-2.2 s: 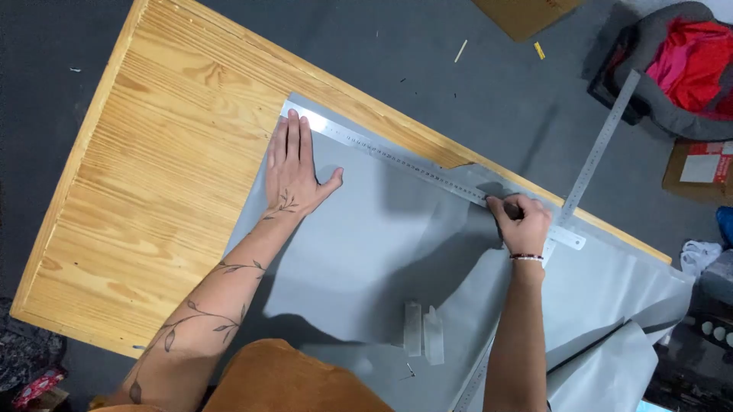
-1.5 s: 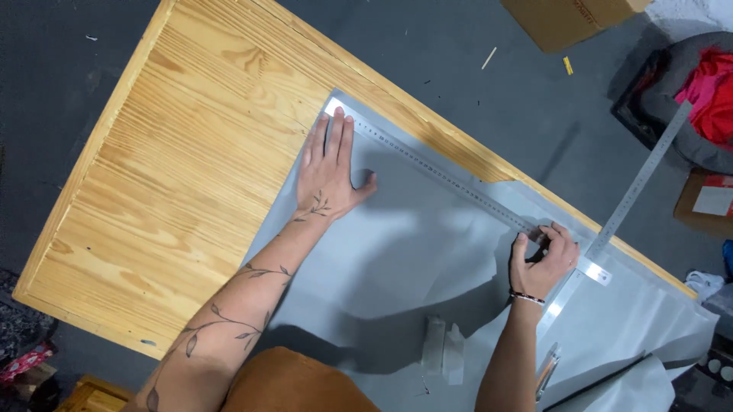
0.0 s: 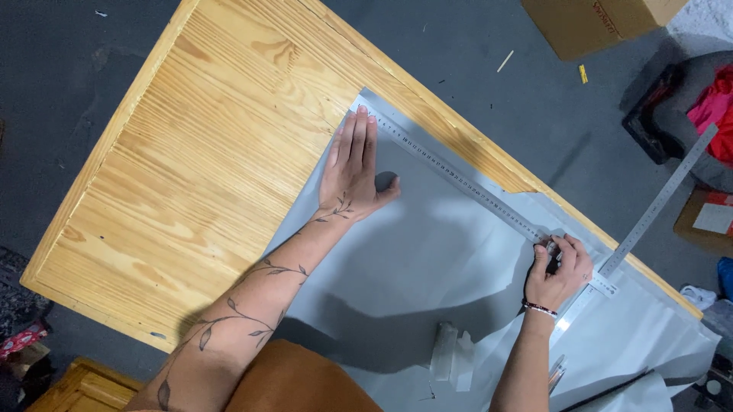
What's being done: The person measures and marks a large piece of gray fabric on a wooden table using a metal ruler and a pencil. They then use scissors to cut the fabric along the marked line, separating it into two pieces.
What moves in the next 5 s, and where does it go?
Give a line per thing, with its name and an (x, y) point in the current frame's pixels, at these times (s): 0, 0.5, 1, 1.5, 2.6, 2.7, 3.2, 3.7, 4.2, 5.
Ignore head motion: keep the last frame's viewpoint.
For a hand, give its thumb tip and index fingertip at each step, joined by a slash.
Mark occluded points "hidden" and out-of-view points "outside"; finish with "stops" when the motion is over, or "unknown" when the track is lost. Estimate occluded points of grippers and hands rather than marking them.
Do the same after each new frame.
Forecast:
shorter metal ruler: (481, 196) (483, 198) (487, 199) (491, 201) (494, 203) (502, 216) (376, 362) outside outside outside
left hand: (395, 182)/(371, 119) (394, 181)/(371, 119) (396, 184)/(372, 119) (395, 184)/(380, 117) (398, 176)/(384, 119) (397, 173)/(393, 123) (285, 372)/(276, 342) (225, 403)/(214, 382) outside/(234, 396) (254, 406)/(236, 383)
right hand: (535, 243)/(553, 240) (534, 241)/(552, 240) (535, 243)/(553, 241) (540, 240)/(560, 236) (540, 239)/(545, 231) (550, 248)/(552, 244) outside outside outside outside

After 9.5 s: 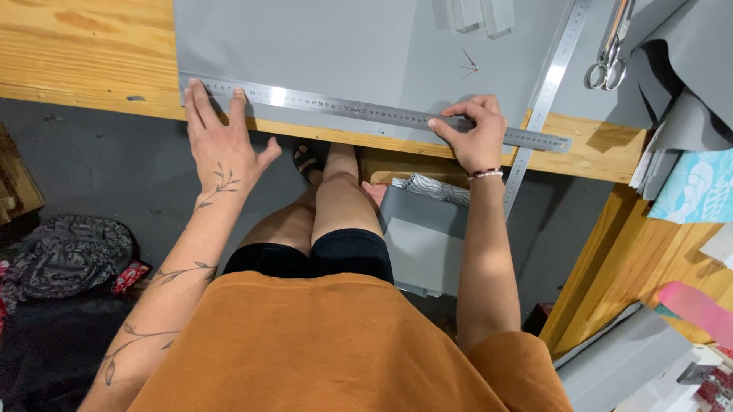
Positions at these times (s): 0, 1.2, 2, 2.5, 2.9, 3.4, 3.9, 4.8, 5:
shorter metal ruler: (376, 113) (357, 109) (350, 108) (347, 109) (325, 98) (346, 99) (369, 104) (381, 107) (384, 108)
left hand: (269, 141)/(236, 94) (285, 142)/(233, 88) (272, 123)/(219, 88) (273, 124)/(223, 86) (267, 122)/(213, 81) (277, 111)/(227, 84) (299, 99)/(234, 81) (361, 149)/(364, 104) (365, 156)/(369, 109)
right hand: (427, 121)/(443, 115) (439, 118)/(448, 112) (448, 120)/(459, 113) (442, 119)/(440, 113) (343, 121)/(335, 97) (333, 121)/(341, 102) (342, 122)/(349, 97) (404, 111)/(402, 90) (584, 48)/(613, 38)

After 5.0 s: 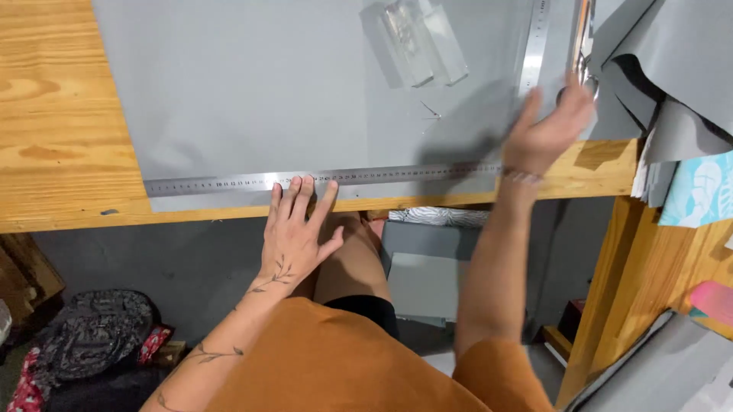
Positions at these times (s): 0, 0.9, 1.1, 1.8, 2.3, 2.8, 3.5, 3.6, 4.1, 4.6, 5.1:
shorter metal ruler: (349, 176) (341, 175) (344, 176) (348, 174) (349, 174) (348, 174) (347, 174) (347, 175) (339, 178) (334, 70) outside
orange pencil with clear cap: (580, 32) (626, 29) (471, 184) (407, 202) (407, 203) (406, 202) (406, 203) (410, 203) (413, 202) (466, 109) outside
left hand: (340, 225)/(333, 183) (336, 228)/(340, 182) (334, 227)/(345, 183) (332, 224)/(346, 184) (332, 224)/(345, 183) (332, 224)/(345, 184) (332, 225)/(346, 183) (332, 225)/(346, 184) (297, 192)/(290, 173) (298, 74)/(285, 75) outside
right hand: (541, 87)/(571, 70) (602, 56)/(592, 51) (433, 174)/(418, 175) (367, 188)/(364, 190) (366, 190)/(364, 190) (365, 189)/(364, 192) (365, 190)/(363, 192) (367, 186)/(366, 192) (402, 178)/(401, 167) (446, 66)/(436, 75) outside

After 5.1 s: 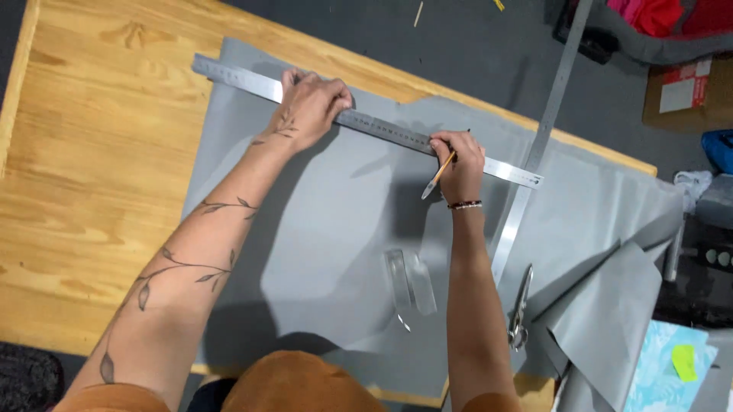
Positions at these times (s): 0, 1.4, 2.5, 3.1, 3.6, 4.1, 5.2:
shorter metal ruler: (369, 125) (370, 109) (369, 109) (369, 111) (373, 107) (372, 100) (377, 103)
orange pencil with clear cap: (443, 167) (438, 152) (436, 154) (438, 155) (436, 151) (457, 111) (454, 116)
left hand: (350, 99)/(345, 107) (298, 125)/(260, 72) (302, 133)/(253, 69) (300, 130)/(248, 68) (303, 130)/(251, 64) (313, 116)/(257, 59) (315, 115)/(264, 58)
right hand: (435, 141)/(431, 143) (426, 132)/(431, 124) (424, 133)/(430, 123) (424, 134)/(431, 124) (424, 128)/(429, 119) (432, 108)/(437, 109) (414, 113)/(420, 112)

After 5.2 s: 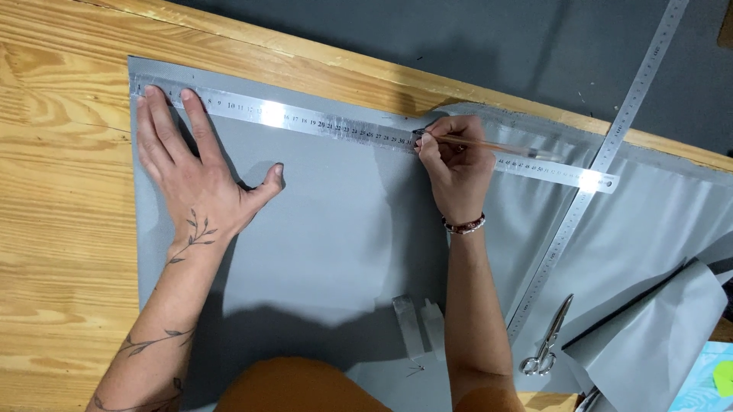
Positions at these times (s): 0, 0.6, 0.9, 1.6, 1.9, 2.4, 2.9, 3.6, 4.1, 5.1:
shorter metal ruler: (372, 134) (375, 133) (377, 134) (387, 137) (390, 141) (436, 284) (366, 311) (387, 287) (387, 337) (375, 344)
orange pencil with clear cap: (487, 144) (486, 148) (486, 149) (490, 184) (485, 183) (504, 397) outside (345, 391) outside outside
left hand: (283, 160)/(187, 93) (284, 159)/(188, 94) (283, 161)/(188, 94) (285, 160)/(191, 95) (266, 152)/(186, 97) (267, 258)/(250, 229) (302, 404)/(304, 380) (379, 323)/(396, 267) (389, 339)/(409, 273) (389, 334)/(407, 270)
right hand: (427, 136)/(435, 137) (425, 136)/(435, 138) (425, 134)/(434, 138) (470, 161)/(485, 136) (476, 159)/(486, 153) (502, 338)/(502, 333) outside (355, 374)/(376, 366) outside outside

